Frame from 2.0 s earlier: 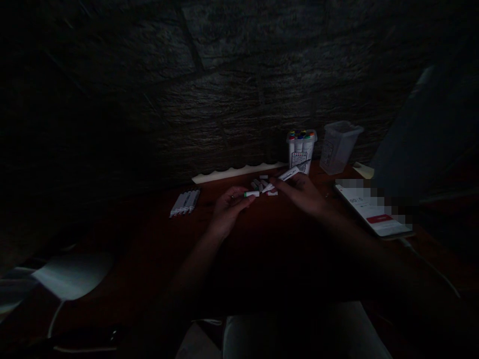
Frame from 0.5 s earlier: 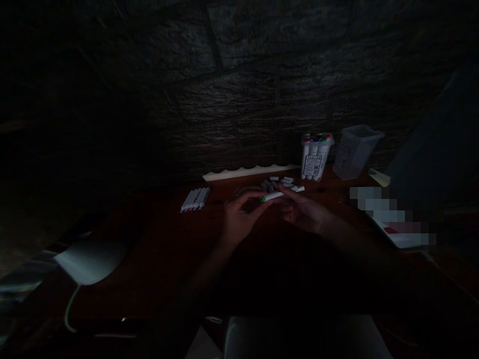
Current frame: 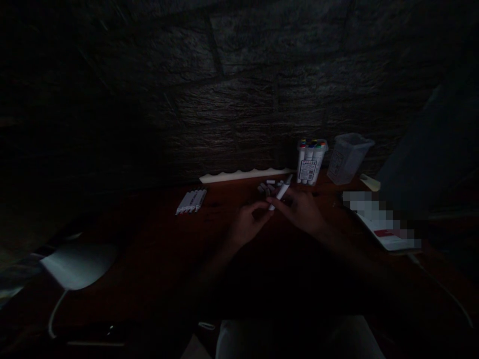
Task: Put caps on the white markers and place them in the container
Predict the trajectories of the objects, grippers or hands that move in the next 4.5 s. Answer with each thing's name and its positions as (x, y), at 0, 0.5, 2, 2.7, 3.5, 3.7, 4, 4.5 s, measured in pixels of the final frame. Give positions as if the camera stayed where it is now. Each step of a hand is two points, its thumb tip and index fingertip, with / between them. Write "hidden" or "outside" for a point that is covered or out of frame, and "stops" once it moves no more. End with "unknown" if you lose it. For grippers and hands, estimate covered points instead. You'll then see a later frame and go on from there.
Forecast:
white marker: (282, 191) (264, 190) (276, 196) (287, 202) (298, 200) (295, 199) (282, 200) (265, 205)
white cap with green end: (272, 206) (269, 208) hidden (286, 219) (293, 216) (282, 215) (269, 215) hidden
white cap with green end: (295, 192) (295, 192) (289, 171) (288, 188) (302, 187) (304, 185) (295, 187) hidden
left hand: (273, 213)/(274, 210) (270, 210)/(270, 204) (273, 215)/(274, 212) (283, 231)/(279, 212) (271, 210)/(273, 206) (279, 223)/(280, 215) (274, 221)/(273, 218) (259, 204)/(259, 191)
right hand: (270, 200)/(272, 200) (299, 184)/(294, 178) (290, 177)/(293, 168) (291, 180)/(282, 192) (300, 175)/(294, 188) (308, 168)/(303, 182) (297, 173)/(291, 189) (271, 212)/(263, 206)

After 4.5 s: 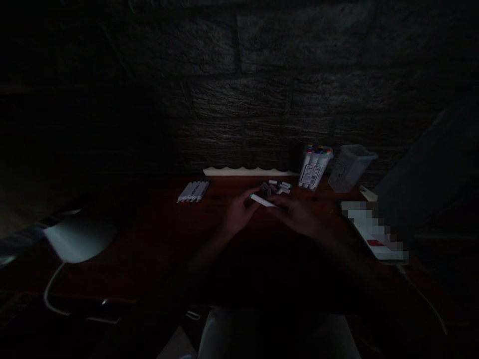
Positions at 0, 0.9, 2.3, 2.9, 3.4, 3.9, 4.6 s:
white marker: (266, 202) (299, 200) (263, 200) (377, 110) (344, 121) hidden hidden
left hand: (260, 202)/(261, 188) (268, 203)/(268, 195) (252, 186)/(254, 183) (249, 184)/(247, 204) (252, 185)/(250, 204) (252, 185)/(251, 203) (213, 192)/(210, 191)
right hand: (271, 210)/(263, 204) (310, 169)/(303, 188) (271, 211)/(267, 207) (345, 125)/(349, 122) (331, 131)/(334, 135) (332, 134)/(330, 137) (288, 188)/(286, 198)

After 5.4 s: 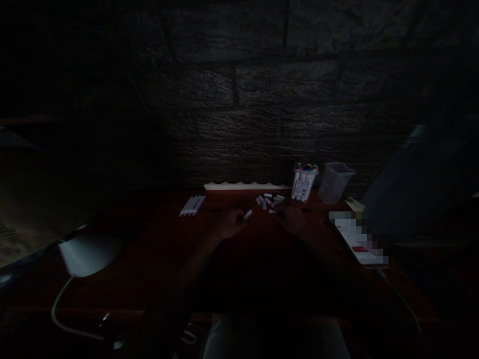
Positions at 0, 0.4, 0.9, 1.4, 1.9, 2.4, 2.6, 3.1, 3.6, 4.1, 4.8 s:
white marker: (246, 215) (249, 205) (247, 207) (249, 208) (268, 217) (299, 193) (296, 193) (304, 197) (293, 199) (296, 199) (292, 201)
white cap with pink end: (272, 211) (272, 211) (272, 211) hidden hidden hidden (274, 217) (268, 227) (264, 223) (263, 211) (258, 210)
left hand: (247, 220)/(249, 219) (250, 209)/(250, 204) (246, 207)/(247, 201) (249, 206)/(250, 204) (266, 219)/(267, 219) (270, 224)/(284, 216) (269, 223)/(279, 218) (273, 233)/(277, 225) (268, 227)/(271, 224) (268, 219)/(267, 211) (265, 215)/(263, 208)
right hand: (274, 214)/(271, 212) (271, 207)/(268, 204) (275, 215)/(272, 213) (273, 210)/(272, 210) (272, 203)/(271, 211) (299, 184)/(298, 195) (301, 182)/(299, 194) (308, 179)/(299, 193) (294, 183)/(290, 194) (288, 193)/(286, 193) (274, 204)/(273, 199)

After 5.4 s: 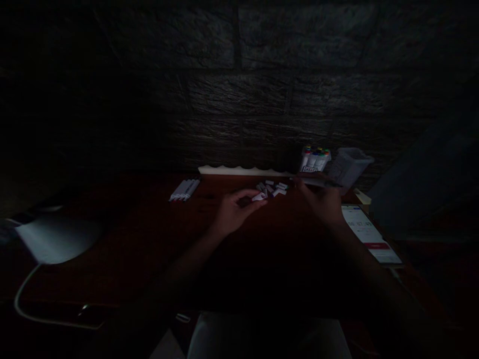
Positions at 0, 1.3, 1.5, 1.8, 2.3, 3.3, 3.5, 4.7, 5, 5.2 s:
white marker: (313, 182) (296, 190) (301, 185) (305, 184) (311, 182) (302, 185) (298, 186) (259, 178) (265, 186) (269, 192)
white cap with pink end: (258, 197) (263, 201) (259, 200) (271, 202) stops
white cap with dark green end: hidden hidden hidden hidden hidden (261, 187) (263, 190) (263, 196) (266, 203) (269, 208)
left hand: (265, 203)/(263, 197) (267, 207)/(264, 202) (263, 205)/(261, 197) (260, 206)/(264, 195) (258, 195)/(269, 191) (256, 189)/(258, 184) (258, 192)/(261, 187) (267, 199)/(265, 192) (271, 207)/(270, 195) (273, 213)/(272, 203)
right hand: (295, 182)/(294, 179) (280, 188)/(280, 195) (286, 184)/(285, 192) (292, 181)/(288, 189) (297, 179)/(295, 189) (292, 181)/(287, 188) (288, 183)/(285, 195) (284, 192)/(280, 188) (291, 191)/(285, 189) (292, 193)/(285, 189)

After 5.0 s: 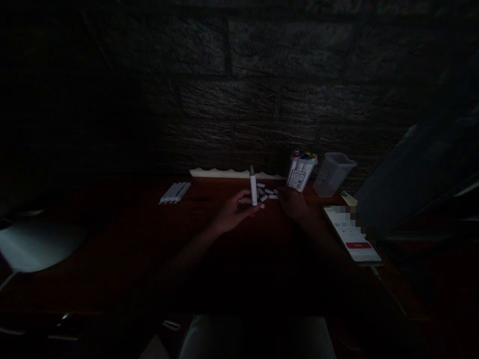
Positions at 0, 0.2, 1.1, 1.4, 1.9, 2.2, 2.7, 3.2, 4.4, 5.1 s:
white marker: (254, 188) (258, 194) (264, 197) (264, 199) (267, 203) (265, 202) (277, 198) (289, 202) (278, 192) (266, 212)
white cap with dark green end: (255, 205) (258, 210) hidden hidden hidden hidden (275, 210) (279, 217) (260, 198) (255, 199)
white cap with dark green end: hidden hidden (285, 176) (280, 180) (275, 186) (270, 187) (278, 186) (296, 188) (299, 187) (277, 228)
left hand: (259, 209)/(259, 197) (262, 215)/(261, 205) (262, 216)/(263, 209) (262, 217)/(262, 209) (268, 223)/(265, 215) (266, 221)/(262, 210) (263, 222)/(264, 206) (262, 218)/(263, 204) (256, 201)/(256, 198) (251, 193)/(250, 187)
right hand: (280, 193)/(275, 191) (281, 195)/(275, 191) (295, 175)/(289, 170) (288, 177)/(282, 176) (272, 191)/(272, 194) (265, 202)/(262, 200) (273, 196)/(267, 196) (304, 172)/(294, 200) (281, 186)/(280, 187) (263, 217)/(257, 210)

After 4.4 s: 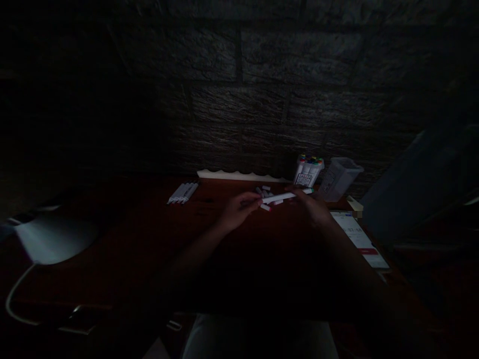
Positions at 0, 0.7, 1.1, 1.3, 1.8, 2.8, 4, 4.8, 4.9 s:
white marker: (285, 195) (273, 215) (293, 202) (295, 203) (292, 206) (290, 205) hidden (291, 207) (292, 205)
white cap with dark green end: (267, 200) (263, 202) (302, 189) (304, 189) (299, 193) (293, 187) hidden (297, 196) (299, 193)
white cap with dark green end: (307, 191) (284, 232) (282, 218) (284, 217) (285, 220) (288, 223) hidden (284, 221) (286, 220)
left hand: (263, 204)/(263, 200) (259, 196)/(258, 190) (247, 184)/(251, 189) (250, 186)/(253, 193) (249, 187)/(252, 193) (251, 188)/(254, 195) (253, 191)/(255, 197) stops
right hand: (289, 189)/(287, 191) (270, 219)/(264, 213) (311, 175)/(295, 203) (317, 175)/(304, 204) (303, 179)/(296, 204) (299, 180)/(287, 192) unknown

